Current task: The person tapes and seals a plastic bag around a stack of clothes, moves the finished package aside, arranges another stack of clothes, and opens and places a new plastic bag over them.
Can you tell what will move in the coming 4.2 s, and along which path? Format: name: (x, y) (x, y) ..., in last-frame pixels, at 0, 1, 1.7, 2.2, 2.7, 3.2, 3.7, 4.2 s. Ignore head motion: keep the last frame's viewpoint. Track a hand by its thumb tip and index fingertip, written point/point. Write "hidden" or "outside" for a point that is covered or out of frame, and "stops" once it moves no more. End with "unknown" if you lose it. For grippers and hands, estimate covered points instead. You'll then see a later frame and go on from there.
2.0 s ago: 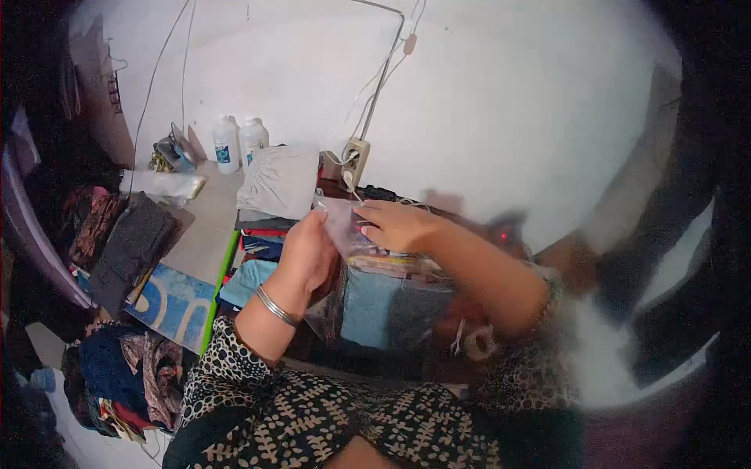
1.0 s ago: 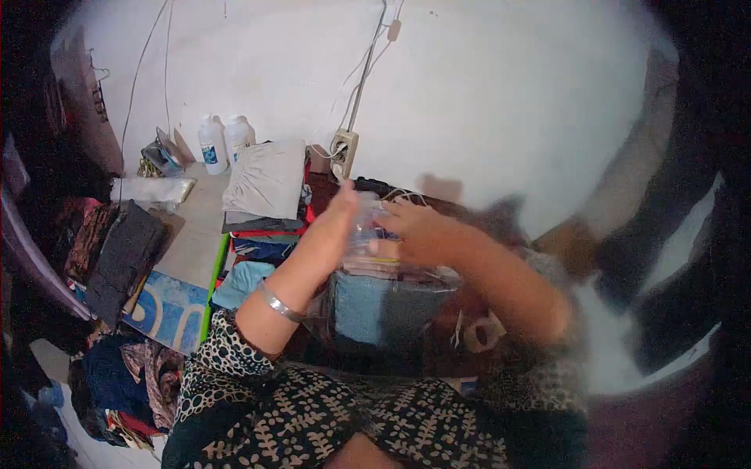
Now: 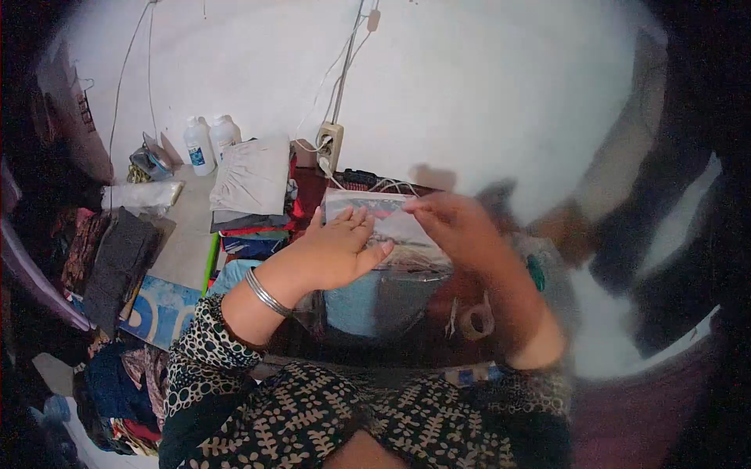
stack of folded clothes in clear plastic bag: (381, 266) (386, 268) (383, 271) (388, 271) (388, 273) (390, 273) (393, 275) (416, 279)
left hand: (385, 250)/(368, 218) (402, 230)/(375, 197) (363, 189)/(347, 201) (360, 229)/(362, 225) (368, 262)/(385, 240) (375, 268)/(387, 249) (379, 267)/(391, 249) (396, 276)/(398, 254)
right hand: (417, 220)/(409, 209) (406, 246)/(393, 233) (406, 250)/(396, 237) (409, 254)/(397, 239) (406, 271)/(400, 251) (403, 272)/(404, 257) (405, 288)/(406, 268) (520, 309)/(525, 285)

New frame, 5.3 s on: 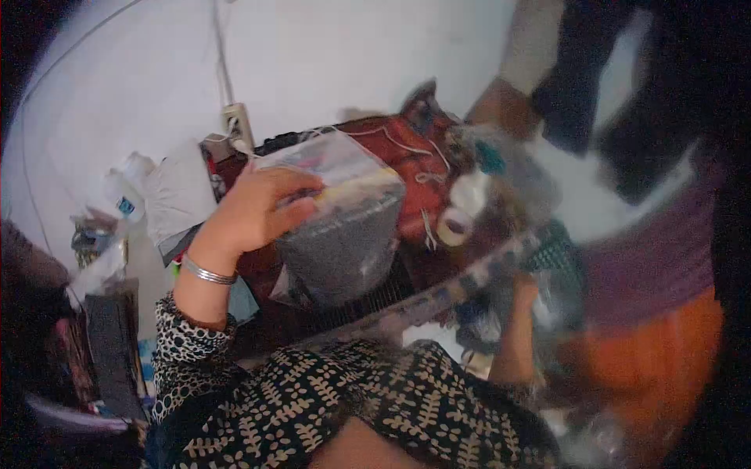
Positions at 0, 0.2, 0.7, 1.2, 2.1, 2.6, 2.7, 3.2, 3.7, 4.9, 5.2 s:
stack of folded clothes in clear plastic bag: (332, 219) (321, 230) (319, 231) (334, 242) (335, 251) (339, 250) (334, 248) (317, 250) (340, 240) (304, 236) (313, 244)
left hand: (308, 208)/(318, 184) (301, 229)/(310, 196) (305, 237)/(315, 210) (302, 260)/(323, 225) (311, 284)/(310, 227) (309, 282)/(307, 236) (306, 274)/(305, 236) (305, 235)/(312, 211) (282, 264)/(289, 235) (270, 266)/(264, 239) (303, 278)/(300, 253)
right hand: (513, 271)/(520, 276) (525, 268)/(529, 267) (356, 228)/(353, 218) (344, 221)/(347, 203) (339, 225)/(335, 180) (341, 179)/(349, 152) (341, 204)/(339, 175) (360, 312)/(334, 263) (526, 276)/(522, 281) (492, 227)/(494, 224) (318, 282)/(331, 272)

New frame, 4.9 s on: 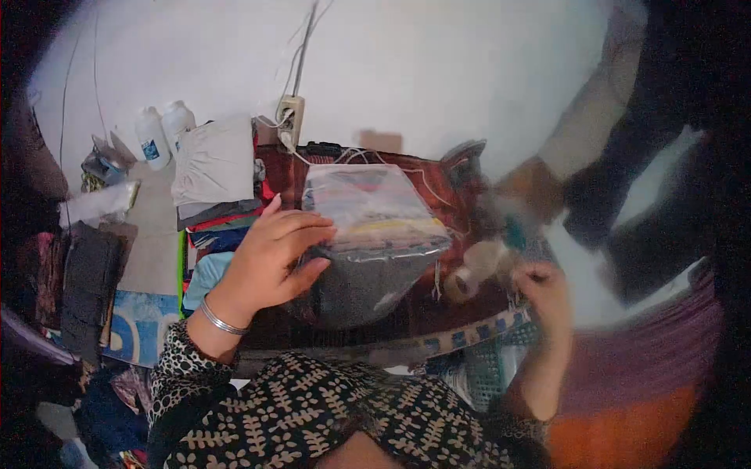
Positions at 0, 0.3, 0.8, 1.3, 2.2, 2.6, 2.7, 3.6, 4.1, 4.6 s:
stack of folded clothes in clear plastic bag: (370, 244) (382, 254) (398, 261) (399, 260) (387, 256) (389, 254) (379, 254) (346, 247) (354, 247) (356, 239)
left hand: (322, 264)/(326, 234) (358, 284)/(365, 259) (370, 308)/(379, 287) (372, 303)/(379, 286) (377, 297)/(380, 260) (364, 273)/(365, 237) (344, 262)/(337, 229) (287, 235)/(290, 204) (292, 243)/(299, 212) (305, 273)/(308, 243)
right hand: (515, 277)/(515, 275) (407, 292)/(409, 284) (407, 252)/(414, 251) (397, 267)/(412, 261) (427, 267)/(422, 237) (575, 308)/(570, 306) (552, 333)/(545, 333) (491, 335)/(487, 337) (514, 335)/(515, 335) (504, 257)/(498, 239)

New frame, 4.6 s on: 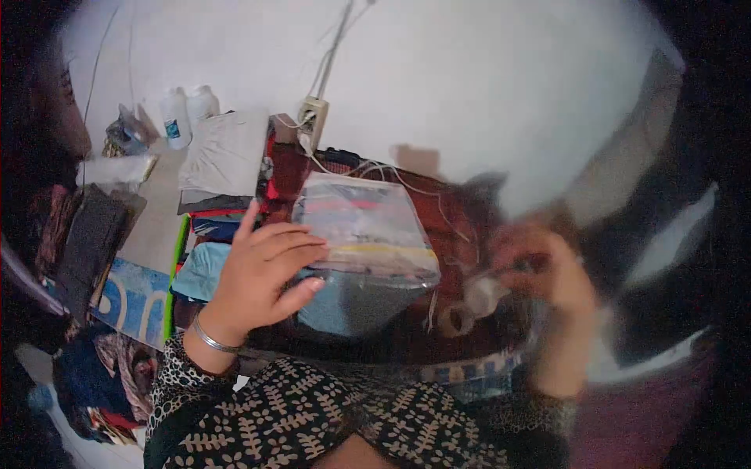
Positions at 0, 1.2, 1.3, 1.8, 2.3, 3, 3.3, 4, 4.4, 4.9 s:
stack of folded clothes in clear plastic bag: (364, 254) (378, 263) (378, 267) (376, 265) (376, 265) (366, 273) stops
strip of clear tape: (498, 270) (382, 205) (391, 208) (373, 210) (379, 219) (378, 195) (376, 203) (385, 263) (390, 317) (397, 343)
left hand: (315, 281)/(320, 253) (339, 306)/(335, 273) (338, 310)/(336, 278) (337, 310)/(334, 280) (335, 308)/(332, 277) (313, 269)/(322, 239) (329, 218)/(347, 183) (367, 251)/(389, 245) (380, 289)/(410, 300) (382, 329)/(397, 335)
right hand: (501, 282)/(497, 265) (398, 201)/(381, 195) (410, 213)/(392, 207) (382, 208)/(368, 201) (390, 220)/(380, 227) (393, 199)/(378, 192) (406, 213)/(381, 203) (445, 284)/(404, 258) (452, 336)/(409, 323) (453, 366)/(413, 348)

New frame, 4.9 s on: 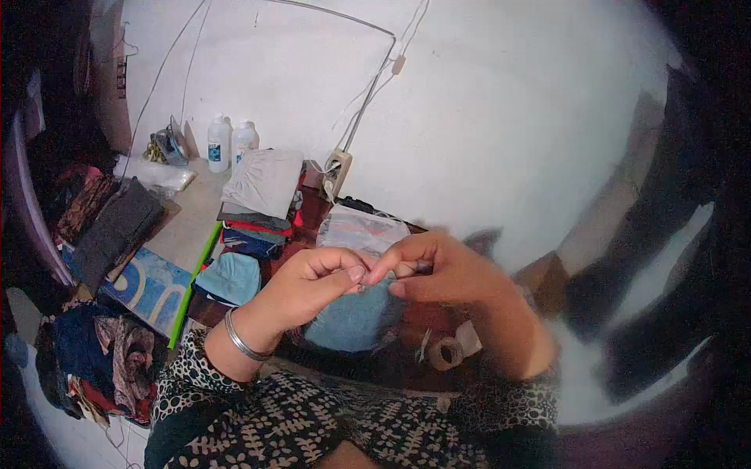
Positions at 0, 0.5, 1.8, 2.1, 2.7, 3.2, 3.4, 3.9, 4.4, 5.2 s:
stack of folded clothes in clear plastic bag: (357, 281) (357, 281) (364, 273) (364, 276) (366, 278) (367, 278) (367, 282) (370, 282) (360, 286) (329, 373)
strip of clear tape: (366, 281) (366, 294) (369, 204) (360, 218) (357, 223) (356, 223) hidden hidden hidden hidden
left hand: (359, 273)/(368, 283) (357, 283)/(374, 282) (361, 195)/(353, 180) (353, 210)/(346, 191) (346, 214)/(344, 191) (350, 215)/(341, 187) (350, 216)/(340, 196) (349, 199)/(341, 198) (314, 244)/(332, 254) (271, 377)/(296, 376)
right hand: (394, 296)/(373, 282) (387, 303)/(367, 292) (394, 202)/(372, 208) (380, 217)/(364, 223) (372, 220)/(362, 224) (364, 228)/(360, 207) (362, 244)/(362, 224) (363, 231)/(370, 215) (394, 281)/(376, 277) (395, 372)/(357, 374)

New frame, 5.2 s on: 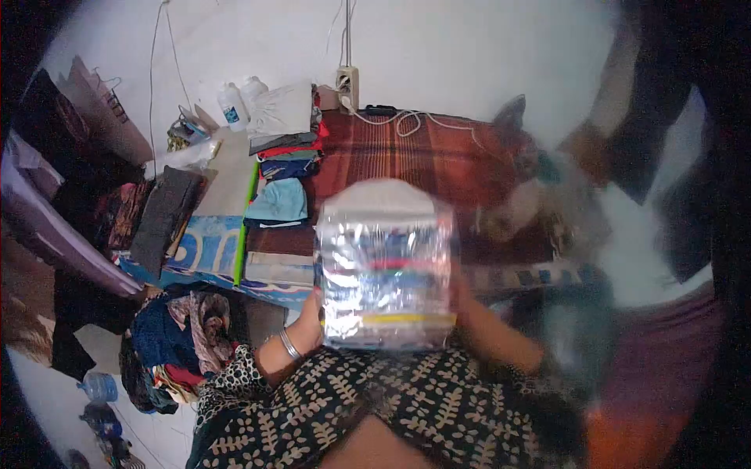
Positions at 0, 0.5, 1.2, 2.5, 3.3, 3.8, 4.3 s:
stack of folded clothes in clear plastic bag: (385, 267) (390, 255) (406, 212) (415, 247) (423, 246) (434, 247) (428, 253)
left hand: (321, 276)/(348, 273) (351, 254)/(373, 259) (365, 206)/(389, 212) (317, 201)/(319, 181) (495, 261)/(495, 206) (515, 214)/(503, 180) (472, 238)/(476, 192)
right hand: (444, 243)/(408, 256) (449, 243)/(418, 255) (455, 206)/(430, 209) (520, 251)/(497, 223) (534, 187)/(521, 170) (525, 233)/(503, 188) (471, 236)/(474, 197)

